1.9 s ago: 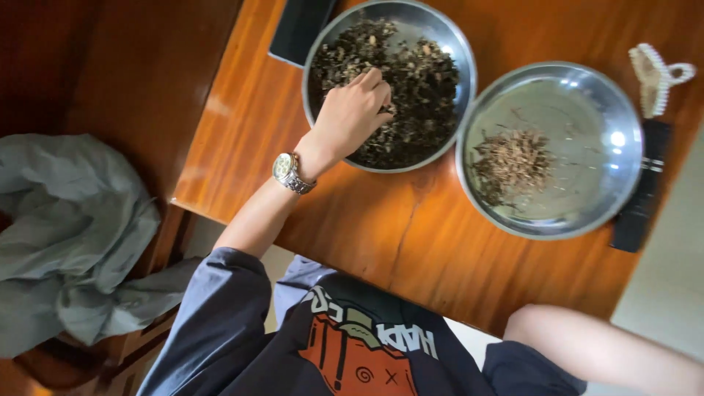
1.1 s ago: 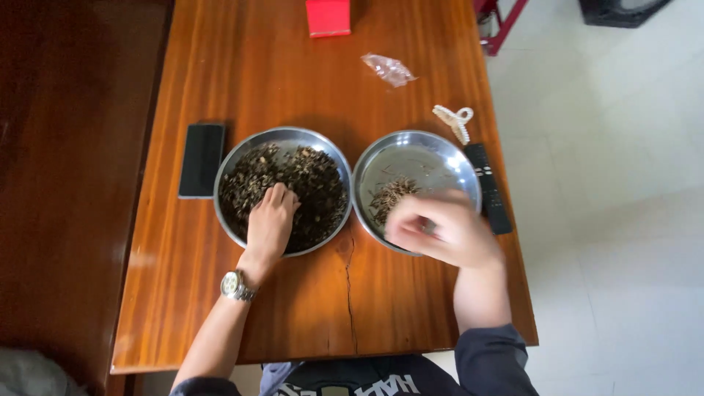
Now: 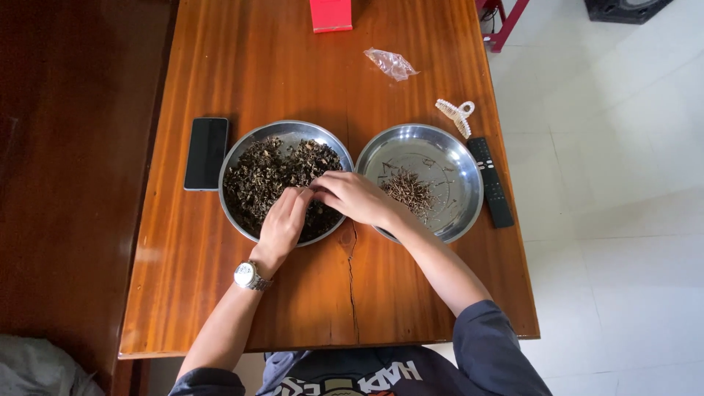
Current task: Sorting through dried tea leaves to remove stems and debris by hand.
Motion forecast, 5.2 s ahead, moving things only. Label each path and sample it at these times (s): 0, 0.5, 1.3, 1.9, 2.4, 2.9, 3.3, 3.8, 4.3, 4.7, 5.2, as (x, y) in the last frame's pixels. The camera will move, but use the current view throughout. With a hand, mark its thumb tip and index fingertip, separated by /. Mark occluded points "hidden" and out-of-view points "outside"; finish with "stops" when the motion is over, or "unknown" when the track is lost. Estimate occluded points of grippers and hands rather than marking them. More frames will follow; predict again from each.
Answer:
thin dried tea stem: (311, 190) (320, 196) (396, 203) hidden hidden hidden hidden hidden hidden hidden hidden
thin dried tea stem: hidden hidden hidden hidden hidden (380, 181) (398, 201) (397, 202) (391, 204) hidden hidden
left hand: (308, 199)/(312, 194) (317, 207)/(322, 200) (302, 189)/(298, 193) (270, 147)/(268, 144) (278, 152)/(278, 151) (359, 199)/(375, 193) (386, 216)/(387, 203) (369, 198)/(370, 204) (302, 152)/(310, 146) (300, 160)/(305, 155) (298, 161)/(307, 152)
right hand: (319, 195)/(314, 188) (325, 204)/(320, 199) (396, 202)/(396, 202) (397, 200)/(396, 205) (397, 205)/(397, 207) (398, 203)/(395, 202) (399, 202)/(397, 203) (399, 199)/(398, 198) (395, 205)/(393, 205) stops

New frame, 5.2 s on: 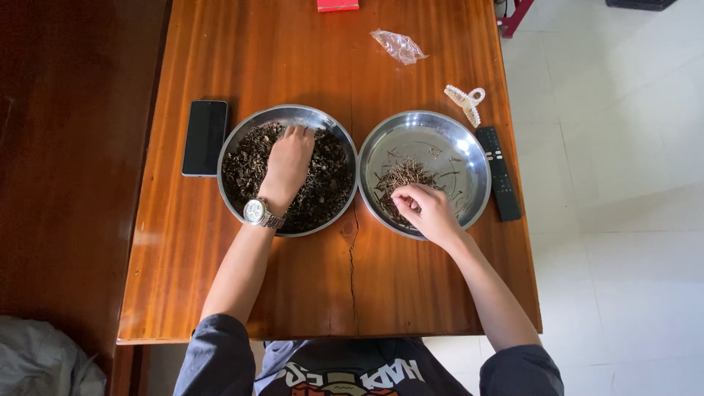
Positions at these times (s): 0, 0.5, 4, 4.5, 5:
left hand: (296, 151)/(306, 141) (314, 162)/(322, 156) unknown

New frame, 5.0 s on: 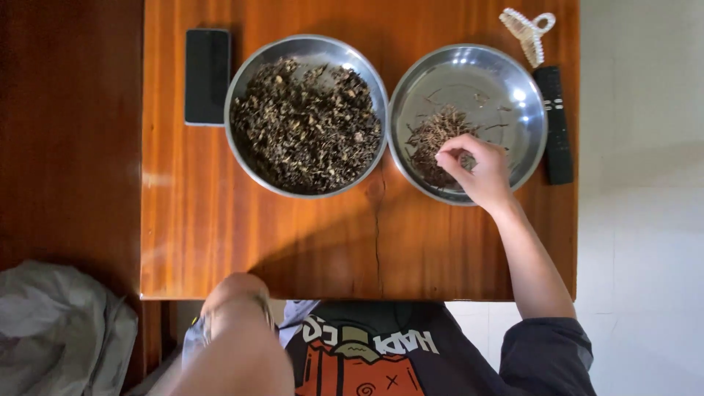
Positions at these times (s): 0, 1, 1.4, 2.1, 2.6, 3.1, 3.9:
thin dried tea stem: hidden hidden hidden hidden (393, 105) (441, 150) (431, 152)

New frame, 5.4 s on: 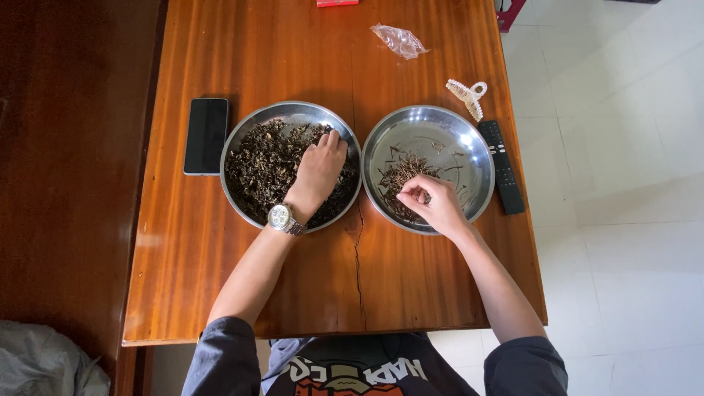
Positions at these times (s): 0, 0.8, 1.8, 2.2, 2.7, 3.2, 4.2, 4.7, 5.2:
thin dried tea stem: hidden hidden hidden hidden hidden hidden (336, 139) (404, 202) (408, 233)
left hand: (331, 160)/(339, 153) (333, 154)/(328, 142) (300, 141)/(301, 138) (306, 141)/(309, 145) (329, 155)/(329, 150) (320, 153)/(324, 146) (320, 159)/(329, 149) (376, 215)/(399, 205) (395, 238)/(399, 238)
right hand: (400, 196)/(403, 195) (401, 196)/(401, 194) (398, 196)/(400, 196) (397, 195)/(400, 197) (398, 196)/(399, 196) (410, 183)/(411, 184) (404, 191)/(403, 191) (405, 213)/(405, 211) (401, 237)/(405, 239)

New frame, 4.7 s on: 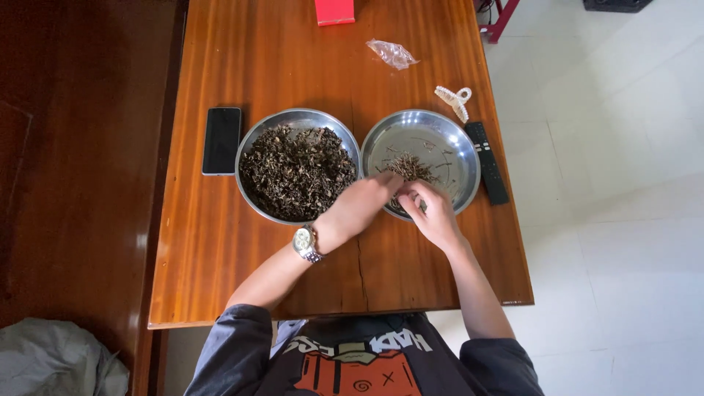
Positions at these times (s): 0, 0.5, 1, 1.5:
thin dried tea stem: (400, 185) (405, 212) (421, 184) hidden
left hand: (377, 197)/(397, 188) (394, 215)/(397, 215) (334, 196)/(311, 186) (309, 199)/(293, 160)
right hand: (402, 194)/(402, 194) (399, 216)/(403, 219) (420, 188)/(423, 188) (393, 167)/(391, 159)

